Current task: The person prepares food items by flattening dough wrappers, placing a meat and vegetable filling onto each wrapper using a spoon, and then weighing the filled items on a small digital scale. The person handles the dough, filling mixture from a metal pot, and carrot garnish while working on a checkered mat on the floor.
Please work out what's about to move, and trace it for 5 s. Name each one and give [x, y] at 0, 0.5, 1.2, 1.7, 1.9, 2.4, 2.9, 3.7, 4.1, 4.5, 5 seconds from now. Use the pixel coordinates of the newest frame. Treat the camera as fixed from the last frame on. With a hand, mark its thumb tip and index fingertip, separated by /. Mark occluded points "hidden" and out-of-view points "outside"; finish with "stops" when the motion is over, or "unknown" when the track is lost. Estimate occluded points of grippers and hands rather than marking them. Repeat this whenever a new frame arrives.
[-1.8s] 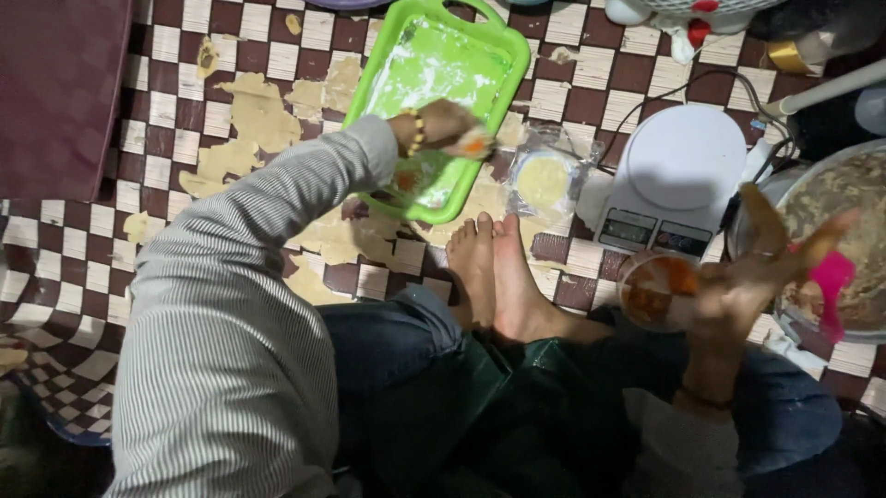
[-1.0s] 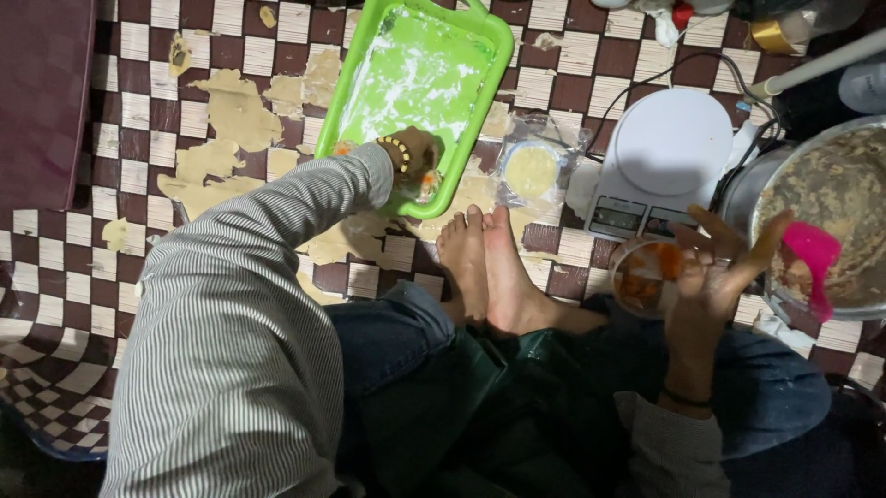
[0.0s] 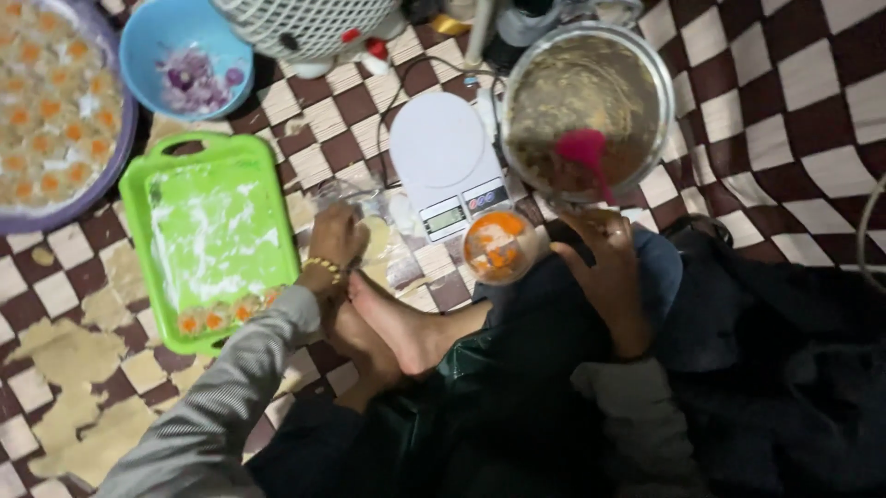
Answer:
round yellow dough wrapper: [374, 237] [389, 228] [463, 228] [511, 155] [495, 153] hidden hidden hidden hidden hidden [486, 133]
pink plastic spoon: [586, 155] [586, 155] [586, 155] [586, 155] [588, 162] [562, 133] [584, 115] [572, 168] [542, 180] [554, 175] [632, 122]
metal pot of filling: [587, 112] [587, 112] [587, 112] [587, 112] [577, 126] [568, 123] [563, 124] [562, 124] [565, 135] [569, 141] [584, 131]
left hand: [361, 224]/[355, 219] [373, 211]/[373, 207] [473, 206]/[476, 192] [546, 118]/[532, 123] [530, 118]/[500, 145] [505, 135]/[482, 155] [499, 148]/[479, 166] [504, 159]/[485, 162] [505, 164]/[492, 165] [499, 144]/[475, 145] [494, 83]/[489, 102]
right hand: [550, 243]/[563, 213] [543, 234]/[540, 225] [565, 143]/[573, 143] [597, 172]/[621, 148] [563, 225]/[597, 202] [595, 105]/[604, 133] [604, 140]/[624, 129] [573, 146]/[604, 135] [574, 185]/[574, 181] [604, 171]/[604, 169] [687, 160]/[676, 142]

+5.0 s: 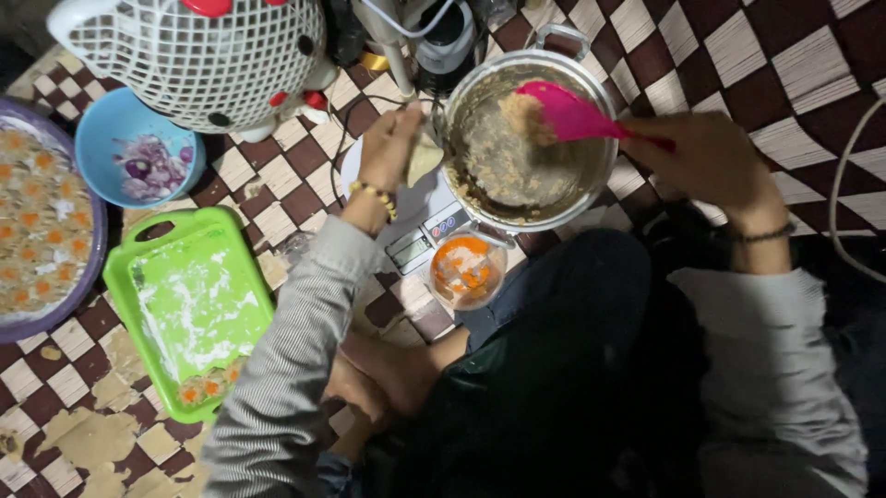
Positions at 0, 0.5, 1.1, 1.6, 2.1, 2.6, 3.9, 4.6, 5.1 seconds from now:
round yellow dough wrapper: [422, 158] [437, 155] [446, 160] [450, 165] [447, 184] [453, 181] [435, 167] [442, 193] [462, 159]
pink plastic spoon: [572, 116] [576, 135] [494, 181] [504, 183] [518, 210] [542, 181] [470, 199] [488, 210] [553, 157]
left hand: [423, 107]/[426, 124] [424, 168]/[423, 139] [446, 177]/[448, 144] [443, 182]/[446, 152] [426, 180]/[441, 177] [425, 180]/[451, 164] [411, 173]/[439, 151] [424, 183]/[450, 181] [436, 152]/[462, 150]
right hand: [626, 148]/[616, 130] [578, 210]/[590, 177] [512, 238]/[519, 216] [540, 234]/[547, 210] [608, 235]/[580, 207] [632, 228]/[630, 231] [532, 251]/[524, 227] [572, 241]/[545, 224] [623, 213]/[615, 183]

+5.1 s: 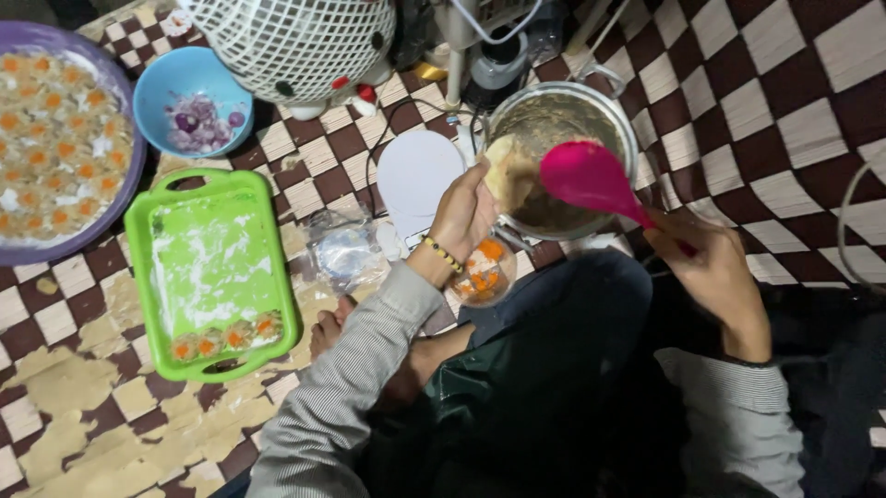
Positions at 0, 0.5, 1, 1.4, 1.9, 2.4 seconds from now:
round yellow dough wrapper: [508, 173] [547, 134] [542, 133] [499, 135] [517, 137] [521, 142]
pink plastic spoon: [592, 181] [609, 191] [586, 178] [585, 188] [597, 190] [570, 187]
left hand: [487, 163]/[509, 165] [524, 126]/[549, 121] [519, 128]/[541, 124] [480, 130]/[501, 128] [495, 132]/[516, 126] [499, 138]/[515, 130]
right hand: [646, 239]/[641, 213] [667, 231]/[663, 200] [632, 213]/[630, 193] [632, 232]/[630, 200] [646, 232]/[640, 200] [634, 217]/[616, 194]

